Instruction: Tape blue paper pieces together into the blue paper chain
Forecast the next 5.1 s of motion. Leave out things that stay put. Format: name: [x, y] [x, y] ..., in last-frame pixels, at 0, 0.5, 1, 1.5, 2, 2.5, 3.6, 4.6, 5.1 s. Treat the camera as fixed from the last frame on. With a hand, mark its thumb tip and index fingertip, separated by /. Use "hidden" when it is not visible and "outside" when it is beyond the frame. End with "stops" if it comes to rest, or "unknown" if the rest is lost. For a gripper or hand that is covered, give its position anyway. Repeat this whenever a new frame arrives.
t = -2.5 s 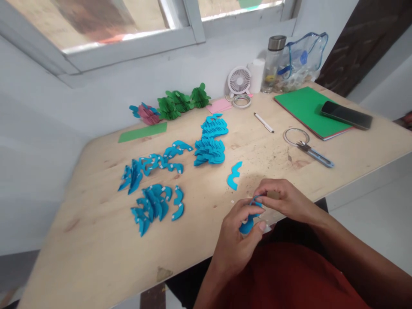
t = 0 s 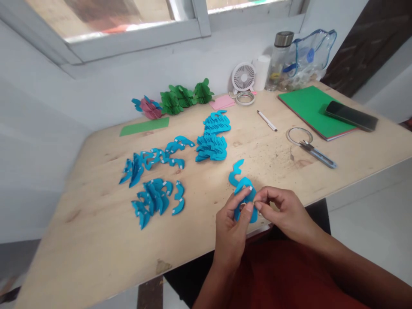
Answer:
folded blue paper piece with tape tabs: [245, 201] [244, 204] [249, 207] [249, 209] [249, 209] [251, 210] [249, 207] [254, 209] [254, 209]
left hand: [251, 203]/[250, 189] [249, 205]/[251, 198] [256, 209]/[245, 197] [257, 211]/[247, 196] [257, 210]/[248, 195] [259, 213]/[250, 197] [256, 210]/[247, 193] [259, 211]/[255, 192] [258, 209]/[255, 188]
right hand: [255, 204]/[256, 210] [262, 192]/[261, 197] [263, 195]/[257, 196] [267, 200]/[258, 200] [270, 200]/[261, 200] [273, 201]/[263, 200] [275, 195]/[263, 192] [256, 191]/[256, 193] [257, 188]/[259, 192]

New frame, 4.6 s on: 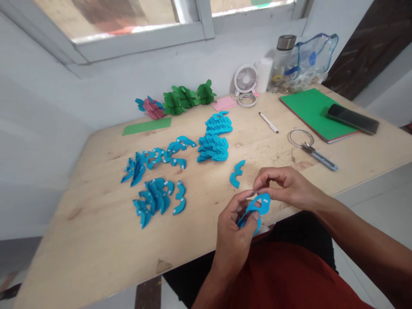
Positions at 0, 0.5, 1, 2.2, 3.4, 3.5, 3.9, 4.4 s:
folded blue paper piece with tape tabs: [256, 210] [255, 210] [243, 205] [260, 212] stops
left hand: [260, 212]/[257, 193] [259, 210]/[256, 189] [248, 204]/[230, 180] [262, 214]/[255, 186] [260, 215]/[257, 192] [259, 216]/[257, 192] [256, 217]/[256, 195] [259, 218]/[256, 196]
right hand: [257, 192]/[257, 194] [259, 189]/[261, 193] [262, 187]/[265, 190] [257, 188]/[260, 190] [261, 192]/[259, 196] [262, 192]/[258, 197] [262, 197]/[259, 202] [265, 201]/[260, 204]

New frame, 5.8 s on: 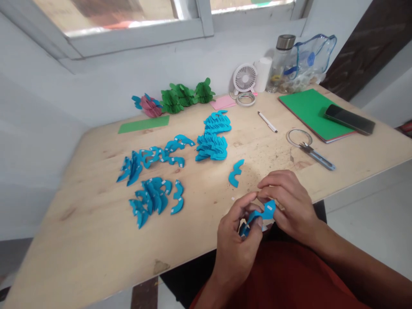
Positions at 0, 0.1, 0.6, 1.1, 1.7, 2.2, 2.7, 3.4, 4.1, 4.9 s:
folded blue paper piece with tape tabs: [259, 215] [259, 215] [259, 215] [260, 216] [260, 217] [259, 217] [261, 217] [259, 215] [244, 207] [247, 196]
left hand: [259, 219]/[257, 196] [258, 219]/[257, 196] [259, 219]/[256, 195] [259, 221]/[257, 196] [260, 221]/[258, 198] [259, 221]/[258, 202] [263, 221]/[260, 202] [258, 220]/[257, 197] [250, 208]/[240, 188] [250, 203]/[251, 206]
right hand: [269, 197]/[261, 201] [269, 197]/[260, 200] [267, 201]/[260, 205] [267, 198]/[262, 202] [266, 201]/[260, 198] [265, 203]/[258, 191] [274, 201]/[260, 202] [268, 201]/[259, 203] [264, 194]/[263, 193] [259, 190]/[254, 195]

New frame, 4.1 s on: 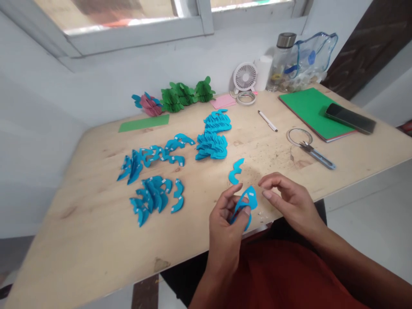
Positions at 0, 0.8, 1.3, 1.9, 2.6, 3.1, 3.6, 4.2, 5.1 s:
folded blue paper piece with tape tabs: [245, 205] [247, 195] [248, 189] [249, 188] [246, 190] [243, 188] [245, 188] [240, 189] [242, 185]
left hand: [250, 207]/[241, 186] [250, 202]/[251, 205] [251, 198]/[250, 199] [252, 197]/[252, 198] [254, 198]/[250, 198] [248, 197]/[246, 197] [247, 198]/[247, 199] [243, 197]/[242, 197] [246, 195]/[244, 197]
right hand: [264, 193]/[263, 192] [259, 189]/[254, 194] [254, 194]/[251, 200] [255, 193]/[255, 200] [253, 194]/[251, 203] [251, 195]/[248, 200] [253, 196]/[248, 201] [251, 199]/[240, 197] [246, 192]/[246, 196]

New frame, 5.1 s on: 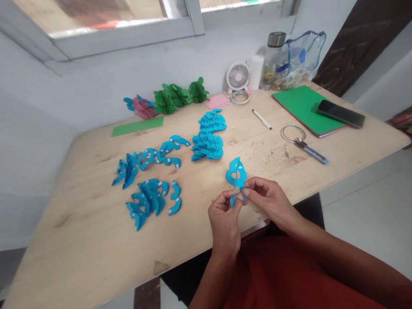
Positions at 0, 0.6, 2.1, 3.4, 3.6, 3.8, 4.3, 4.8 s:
right hand: [242, 190]/[243, 194] [249, 183]/[244, 185] [247, 193]/[244, 194] [253, 199]/[238, 193] [252, 199]/[239, 194] [253, 201]/[239, 195] [254, 203]/[238, 198] [257, 208]/[242, 199]

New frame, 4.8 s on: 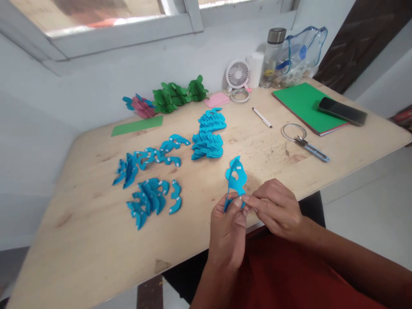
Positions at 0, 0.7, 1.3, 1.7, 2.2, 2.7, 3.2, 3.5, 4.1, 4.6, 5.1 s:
left hand: [244, 198]/[238, 200] [244, 199]/[238, 201] [242, 197]/[238, 200] [241, 196]/[237, 200] [242, 197]/[240, 201] [245, 198]/[243, 200] [248, 200]/[245, 202] [246, 198]/[243, 201] [244, 195]/[241, 197] [245, 194]/[245, 197] [247, 190]/[246, 193]
right hand: [257, 206]/[242, 198] [258, 212]/[244, 205] [260, 207]/[248, 196] [261, 203]/[251, 196] [247, 201]/[248, 204] [248, 195]/[250, 203] [247, 200]/[250, 202] [249, 194]/[250, 202] [244, 199]/[248, 200] [245, 192]/[249, 195] [248, 188]/[252, 190]

